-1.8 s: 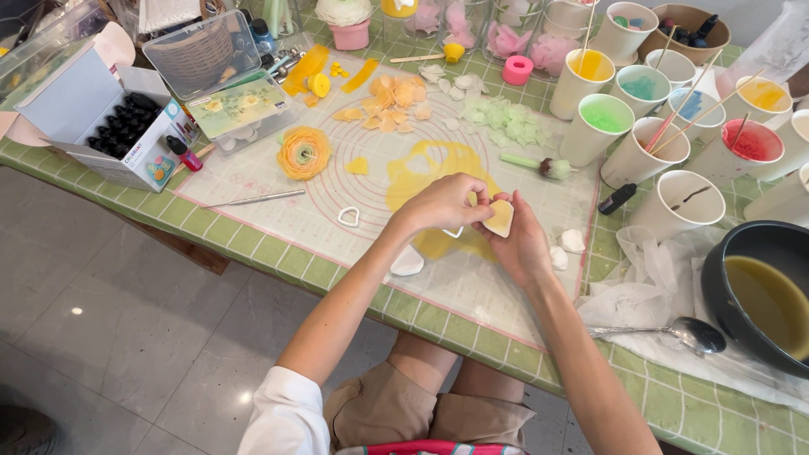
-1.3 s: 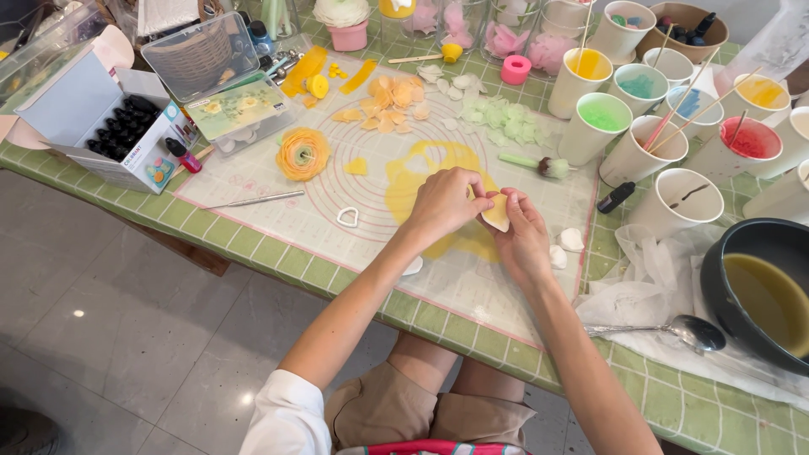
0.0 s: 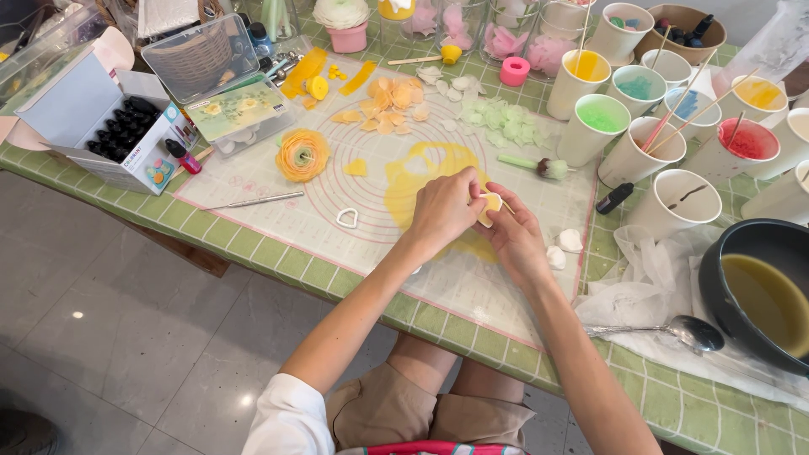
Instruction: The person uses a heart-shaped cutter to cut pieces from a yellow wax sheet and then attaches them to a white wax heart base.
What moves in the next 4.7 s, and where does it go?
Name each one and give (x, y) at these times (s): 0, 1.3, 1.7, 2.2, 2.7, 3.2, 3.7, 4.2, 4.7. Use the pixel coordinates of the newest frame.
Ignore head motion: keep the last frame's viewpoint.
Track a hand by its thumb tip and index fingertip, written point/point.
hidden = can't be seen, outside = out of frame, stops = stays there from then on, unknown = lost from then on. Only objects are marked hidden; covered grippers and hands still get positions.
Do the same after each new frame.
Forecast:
white petal mold, concave half: (489, 210) (485, 209) (493, 202) (492, 202) (492, 199) (492, 198) (509, 201) (496, 201) (500, 206)
white petal mold, convex half: (416, 269) (412, 257) (487, 211) (489, 203) (491, 194) (490, 193) (507, 196) (494, 197) (499, 201)
left hand: (483, 202)/(472, 196) (407, 274)/(421, 246) (500, 229)/(494, 183) (497, 217)/(485, 167) (486, 201)/(471, 174) (495, 198)/(486, 189) (508, 202)/(500, 198) (496, 208)/(486, 167) (492, 206)/(487, 202)
right hand: (492, 211)/(487, 185) (507, 197)/(483, 189) (511, 199)/(489, 184) (503, 199)/(488, 184) (496, 204)/(491, 182) (503, 203)/(493, 186) (519, 204)/(510, 192) (504, 208)/(504, 186) (509, 205)/(504, 200)

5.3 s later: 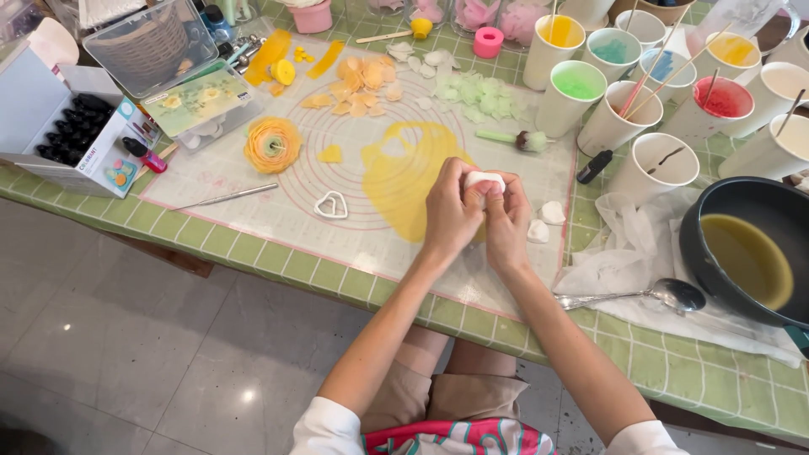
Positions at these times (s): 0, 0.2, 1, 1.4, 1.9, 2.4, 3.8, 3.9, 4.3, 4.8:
white petal mold, concave half: (484, 185) (477, 185) (464, 187) (490, 171) (480, 184) (474, 189) (475, 216) stops
white petal mold, convex half: (484, 179) (472, 182) (451, 181) (448, 264) stops
yellow wax petal: hidden hidden (463, 190) (489, 169) (474, 180) (470, 187) (433, 190) stops
left hand: (485, 177)/(471, 176) (469, 173)/(465, 166) (445, 166)/(439, 169) (451, 246)/(440, 239) (460, 181)/(457, 164) (460, 191)/(458, 176) (431, 180)/(426, 156) stops
right hand: (494, 182)/(485, 178) (491, 178)/(471, 166) (475, 185)/(457, 161) (516, 168)/(488, 151) (499, 180)/(474, 168) (488, 183)/(467, 176) (451, 207)/(449, 196) (450, 207)/(449, 197) (451, 205)/(450, 193) (451, 204)/(452, 190)

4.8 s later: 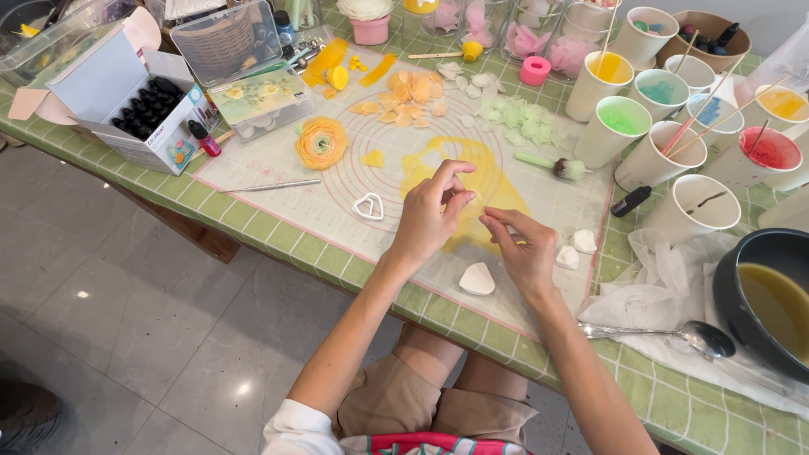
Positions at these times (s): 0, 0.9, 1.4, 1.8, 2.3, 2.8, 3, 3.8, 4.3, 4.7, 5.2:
white petal mold, concave half: (513, 234) (506, 233) (503, 233) (503, 236) (508, 229) (545, 223) (547, 223) (540, 224) (532, 227) (522, 228) hidden
yellow wax petal: (474, 205) (411, 177) (286, 129) (343, 137) (376, 146) stops
large white heart-shaped cutter: (369, 206) (369, 206) (369, 206) (369, 206) (369, 206) (369, 206) (369, 206) (395, 189) (423, 179) (423, 181) (427, 187)
left hand: (473, 194)/(469, 170) (402, 178)/(396, 153) (275, 132)/(255, 109) (332, 133)/(324, 109) (368, 135)/(364, 120) (350, 175)/(327, 181) (365, 198)/(341, 190) (405, 206)/(395, 169) (434, 194)/(424, 167) (435, 197)/(426, 171) (432, 199)/(428, 178)
right hand: (486, 219)/(489, 207) (484, 222)/(486, 204) (476, 223)/(477, 213) (475, 225)/(475, 216) (506, 204)/(499, 206) (564, 192)/(546, 197) (566, 192)/(550, 196) (555, 193)/(540, 199) (545, 195)/(531, 201) (532, 199)/(518, 206) (447, 206)/(450, 184)

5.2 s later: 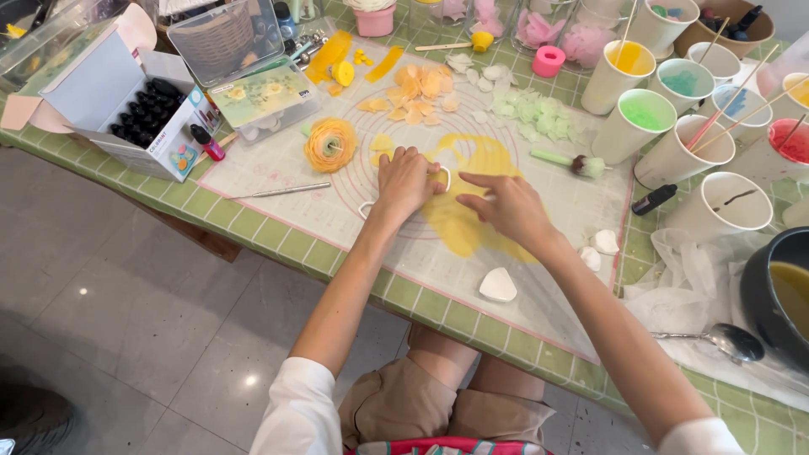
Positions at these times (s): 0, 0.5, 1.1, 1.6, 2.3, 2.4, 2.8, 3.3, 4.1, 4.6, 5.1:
white petal mold, concave half: hidden hidden hidden hidden hidden hidden hidden (546, 208) (563, 220) (535, 234) (524, 238)
large white heart-shaped cutter: (437, 179) (438, 177) (437, 177) (440, 175) (438, 173) (440, 171) (441, 171) (444, 171) (440, 173) (459, 166) (502, 211)
yellow wax petal: hidden hidden hidden hidden hidden hidden hidden hidden hidden (457, 165) (500, 210)
left hand: (442, 191)/(437, 169) (443, 187)/(436, 167) (419, 170)/(425, 160) (417, 184)/(426, 178) (430, 191)/(431, 190) (430, 194)/(431, 192) (436, 184)/(436, 165) (449, 191)/(432, 165) (442, 187)/(440, 160) (450, 158)/(447, 149) (507, 208)/(506, 204)
right hand: (460, 201)/(462, 176) (448, 190)/(448, 169) (447, 193)/(449, 177) (447, 191)/(448, 175) (441, 186)/(445, 171) (443, 185)/(447, 173) (436, 188)/(444, 174) (554, 169)/(532, 169) (573, 186)/(546, 183) (529, 211)/(527, 183) (510, 226)/(511, 195)

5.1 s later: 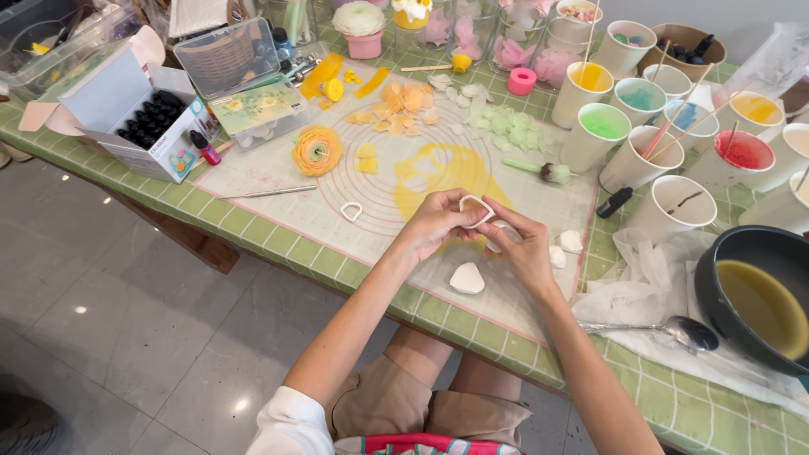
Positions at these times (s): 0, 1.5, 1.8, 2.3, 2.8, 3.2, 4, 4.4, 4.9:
white petal mold, concave half: (497, 238) (497, 248) (498, 246) (508, 235) (503, 239) (494, 217) stops
large white heart-shaped cutter: (475, 211) (465, 219) (466, 221) (394, 223) (390, 228) stops
yellow wax petal: (475, 212) (468, 220) (477, 220) (491, 199) (489, 205) (491, 223) stops
left hand: (482, 210)/(481, 208) (472, 218)/(469, 220) (466, 213)/(473, 205) (390, 218)/(399, 204) (476, 208)/(477, 207) (485, 221)/(481, 219) (477, 209)/(476, 203) (482, 204)/(484, 201) (489, 208)/(485, 203)
right hand: (484, 227)/(485, 199) (485, 226)/(478, 222) (491, 222)/(481, 229) (505, 208)/(494, 215) (511, 211)/(491, 219) (507, 212)/(487, 200) (501, 215)/(488, 200) (504, 213)/(492, 199) (507, 210)/(492, 200)

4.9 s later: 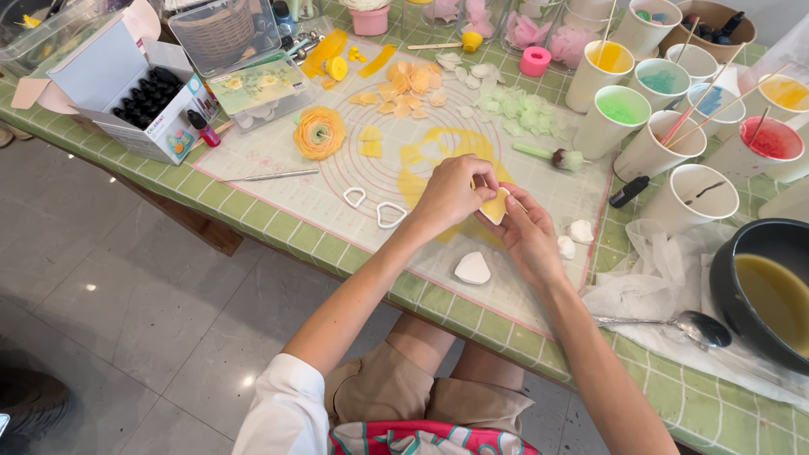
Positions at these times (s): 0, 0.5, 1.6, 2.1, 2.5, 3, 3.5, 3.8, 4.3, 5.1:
white petal mold, concave half: (496, 205) (514, 192) (526, 187) (520, 194) (525, 194) (509, 194) (522, 200) (534, 189) (524, 195) (504, 204)
white petal mold, convex half: (473, 268) (477, 268) (533, 191) (522, 189) (525, 189) (509, 187) (522, 195) (536, 187) (524, 190) (490, 197)
yellow wax petal: (494, 206) (514, 192) hidden hidden hidden hidden hidden (526, 176) (517, 189) (501, 209)
left hand: (493, 194)/(490, 189) (467, 280)/(486, 261) (523, 212)/(519, 159) (520, 195)/(513, 188) (526, 193)/(518, 191) (506, 189)/(502, 182) (522, 195)/(508, 195) (541, 200)/(518, 169) (522, 200)/(504, 201) (492, 194)/(489, 179)
right hand: (513, 197)/(497, 186) (539, 185)/(522, 177) (540, 190)/(530, 171) (523, 201)/(526, 182) (525, 199)/(525, 181) (518, 201)/(515, 182) (530, 198)/(525, 194) (546, 194)/(541, 184) (537, 196)/(527, 191) (514, 205)/(505, 181)

